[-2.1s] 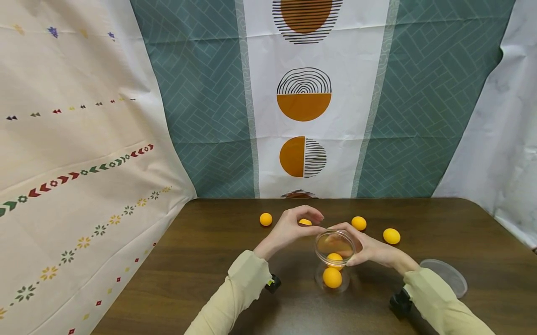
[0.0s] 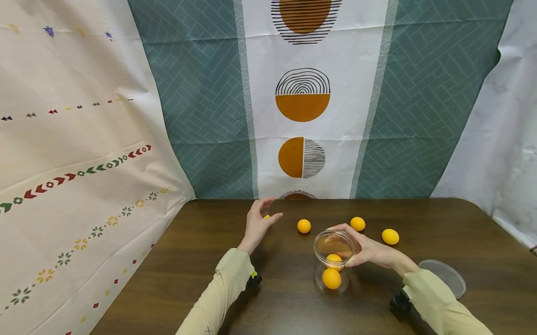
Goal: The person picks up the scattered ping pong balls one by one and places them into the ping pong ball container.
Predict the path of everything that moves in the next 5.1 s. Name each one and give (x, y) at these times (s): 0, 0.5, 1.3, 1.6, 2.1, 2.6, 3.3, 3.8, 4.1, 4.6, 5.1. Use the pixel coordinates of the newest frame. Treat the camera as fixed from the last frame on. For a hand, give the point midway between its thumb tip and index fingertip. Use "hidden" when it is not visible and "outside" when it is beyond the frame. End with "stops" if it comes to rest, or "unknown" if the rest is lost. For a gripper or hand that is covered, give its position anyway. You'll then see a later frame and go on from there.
left hand: (276, 207) (269, 208) (266, 209) (265, 211) (265, 211) (264, 215) stops

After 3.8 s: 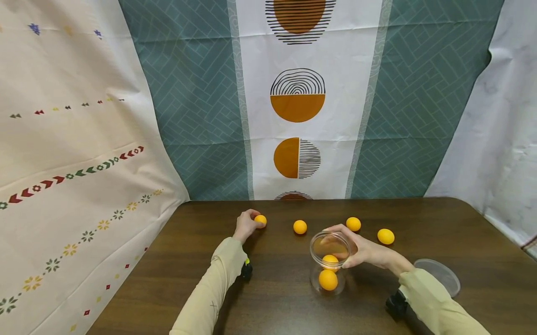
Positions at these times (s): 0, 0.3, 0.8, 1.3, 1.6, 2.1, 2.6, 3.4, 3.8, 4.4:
orange ping pong ball: (260, 221) (259, 221) (258, 220) (259, 218) (265, 215) (270, 213) (277, 210) (295, 205) (301, 205) (308, 206)
left hand: (259, 221) (258, 220) (257, 220) (258, 218) (263, 215) (269, 213) (276, 209) (295, 203) (302, 204) (309, 205)

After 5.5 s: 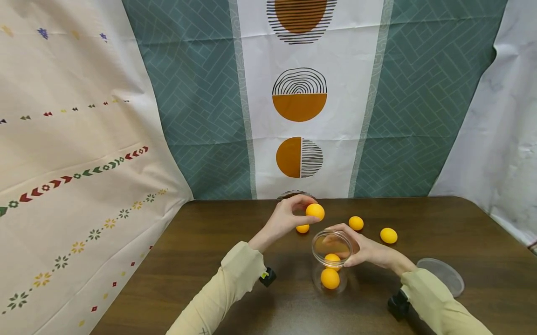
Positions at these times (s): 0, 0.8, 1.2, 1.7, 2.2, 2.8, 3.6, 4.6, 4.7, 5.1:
orange ping pong ball: (315, 212) (323, 220) (324, 227) (325, 232) (326, 235) (327, 236) (329, 237) (321, 261) stops
left hand: (315, 211) (323, 220) (324, 227) (326, 232) (327, 236) (328, 237) (330, 237) (327, 235) (327, 234) (323, 230)

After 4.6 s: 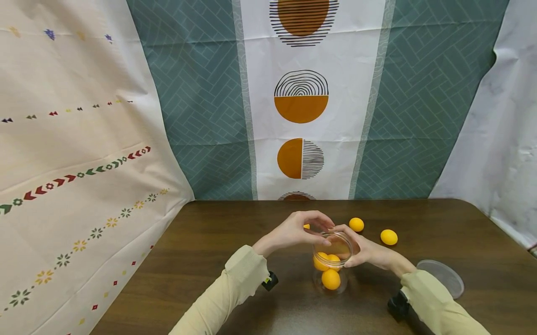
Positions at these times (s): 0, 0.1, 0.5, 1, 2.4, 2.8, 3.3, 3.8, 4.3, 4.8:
left hand: (328, 235) (328, 234) (324, 230) (319, 224) (299, 217) (300, 215) (300, 216) (303, 218) stops

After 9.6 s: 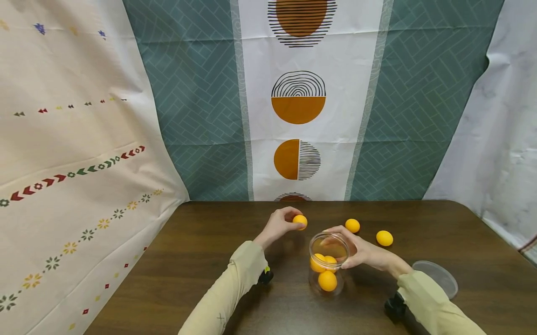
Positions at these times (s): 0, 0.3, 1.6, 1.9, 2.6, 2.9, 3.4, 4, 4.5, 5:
orange ping pong ball: (300, 222) (305, 220) (312, 217) (315, 217) (324, 223) (329, 228) (333, 234) (335, 237) stops
left hand: (301, 221) (306, 219) (314, 216) (317, 216) (325, 224) (329, 228) (334, 233) (337, 237) stops

